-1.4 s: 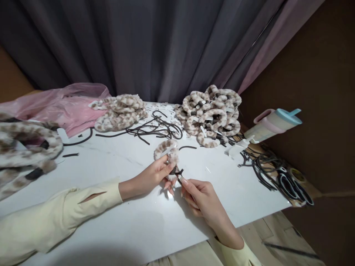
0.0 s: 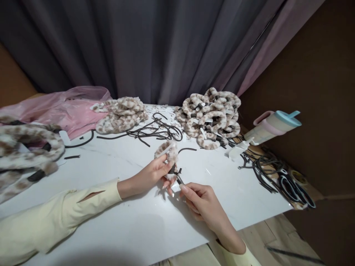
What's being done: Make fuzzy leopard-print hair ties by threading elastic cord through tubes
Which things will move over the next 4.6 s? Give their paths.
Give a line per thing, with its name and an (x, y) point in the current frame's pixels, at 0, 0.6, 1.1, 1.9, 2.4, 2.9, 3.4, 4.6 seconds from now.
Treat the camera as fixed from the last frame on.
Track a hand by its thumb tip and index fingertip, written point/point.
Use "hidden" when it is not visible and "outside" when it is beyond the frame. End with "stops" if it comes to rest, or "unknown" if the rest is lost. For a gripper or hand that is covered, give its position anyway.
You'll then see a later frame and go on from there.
fuzzy leopard-print hair tie: (167, 157) (168, 158) (168, 159) (168, 159) (167, 159) (167, 158) (167, 158) (173, 162)
pink-handled thread snips: (182, 183) (182, 182) (182, 182) (182, 183) (183, 182) (183, 182) (190, 174) (199, 182)
left hand: (179, 164)/(175, 169) (178, 167)/(175, 172) (178, 166)/(173, 171) (178, 167)/(175, 173) (177, 164)/(173, 171) (178, 167)/(175, 172) (178, 165)/(174, 170) (184, 176)/(177, 180)
right hand: (181, 185)/(181, 199) (181, 184)/(181, 198) (183, 183)/(187, 200) (181, 183)/(186, 200) (184, 180)/(187, 199) (184, 180)/(187, 199) (189, 174)/(189, 191) (179, 183)/(186, 189)

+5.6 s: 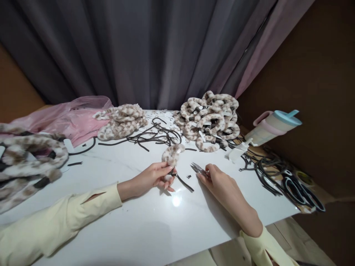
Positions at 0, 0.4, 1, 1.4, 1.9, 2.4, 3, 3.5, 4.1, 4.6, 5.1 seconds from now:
fuzzy leopard-print hair tie: (171, 159) (173, 155) (174, 154) (166, 150) stops
pink-handled thread snips: (200, 171) (211, 174) stops
small white glue bottle: (242, 147) (242, 147) (239, 144) (205, 149) (191, 162) stops
left hand: (176, 166)/(176, 174) (177, 166)/(177, 173) (177, 164)/(176, 171) (174, 161)/(171, 167) stops
right hand: (202, 174)/(208, 178) (224, 160)/(224, 168) (232, 148)/(231, 148) (210, 154)/(203, 147) (196, 163)/(191, 161) (195, 163)/(190, 161) (194, 164)/(190, 162) (194, 164)/(190, 163) stops

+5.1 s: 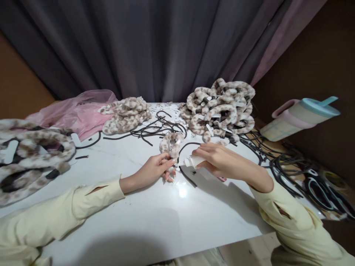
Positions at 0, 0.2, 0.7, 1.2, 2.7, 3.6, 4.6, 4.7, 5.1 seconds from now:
small white glue bottle: (195, 161) (195, 161) (195, 162) (195, 161) (196, 160) (196, 160) (246, 145) stops
right hand: (200, 161)/(196, 161) (200, 160)/(196, 161) (200, 160)/(196, 161) (201, 161)/(197, 161) (201, 160)/(195, 160) (202, 160)/(196, 159) (235, 148)/(233, 145) (233, 150)/(233, 146) (243, 161)/(249, 156)

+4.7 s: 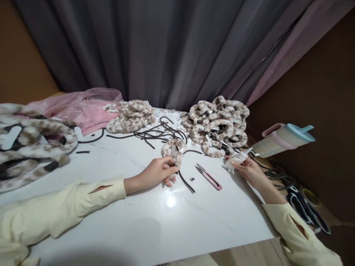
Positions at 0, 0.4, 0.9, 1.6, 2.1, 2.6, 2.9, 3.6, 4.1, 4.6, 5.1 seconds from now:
fuzzy leopard-print hair tie: (173, 153) (172, 154) (172, 154) (165, 141) (169, 143) (168, 144) (170, 146) (170, 145) (169, 145) (166, 144) (166, 143)
pink-handled thread snips: (209, 177) (209, 177) (201, 168) (198, 153) (194, 156) (196, 158) (190, 159) (192, 160) (191, 161) (186, 161) (185, 160)
left hand: (181, 168)/(175, 170) (182, 168)/(174, 171) (181, 168)/(173, 171) (171, 139)/(170, 143) (176, 140)/(170, 147) (174, 142)/(171, 149) (177, 146)/(173, 154) (177, 146)/(173, 154) (177, 145)/(173, 153) (174, 150)/(171, 152) (179, 151)/(173, 149)
right hand: (229, 161)/(228, 158) (237, 172)/(242, 168) (204, 170)/(204, 175) (194, 146)/(195, 158) (189, 158)/(188, 160) (190, 164)/(191, 165) (186, 165)/(189, 171) (187, 165)/(191, 173) (186, 165)/(191, 172) (182, 164)/(190, 176) (180, 162)/(184, 171)

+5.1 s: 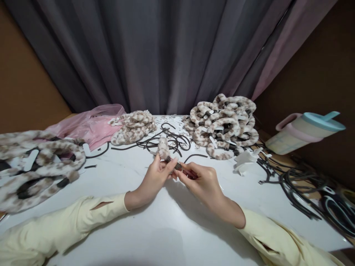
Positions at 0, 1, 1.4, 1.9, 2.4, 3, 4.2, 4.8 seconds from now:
fuzzy leopard-print hair tie: (164, 151) (170, 157) stops
left hand: (177, 158)/(173, 156) (172, 157)/(172, 161) (171, 158)/(173, 162) (171, 158)/(172, 162) (171, 159)/(172, 162) (171, 159)/(173, 162) (174, 162)/(174, 168) (173, 160)/(172, 167)

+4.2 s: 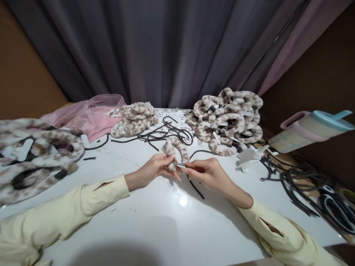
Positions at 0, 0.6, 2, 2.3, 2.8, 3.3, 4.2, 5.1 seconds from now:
pink-handled thread snips: (183, 166) (189, 163) (181, 167) (181, 167) (175, 165) (179, 166) (181, 161) (178, 163)
left hand: (178, 156)/(178, 163) (178, 155)/(176, 162) (179, 156)/(177, 163) (178, 155)/(177, 162) (173, 150)/(172, 160) (177, 153)/(177, 162) stops
right hand: (184, 169)/(182, 172) (189, 168)/(188, 168) (181, 167)/(182, 176) (180, 169)/(180, 175) (177, 168)/(179, 178) (175, 165)/(181, 175) (180, 164)/(181, 173) (175, 165)/(180, 174)

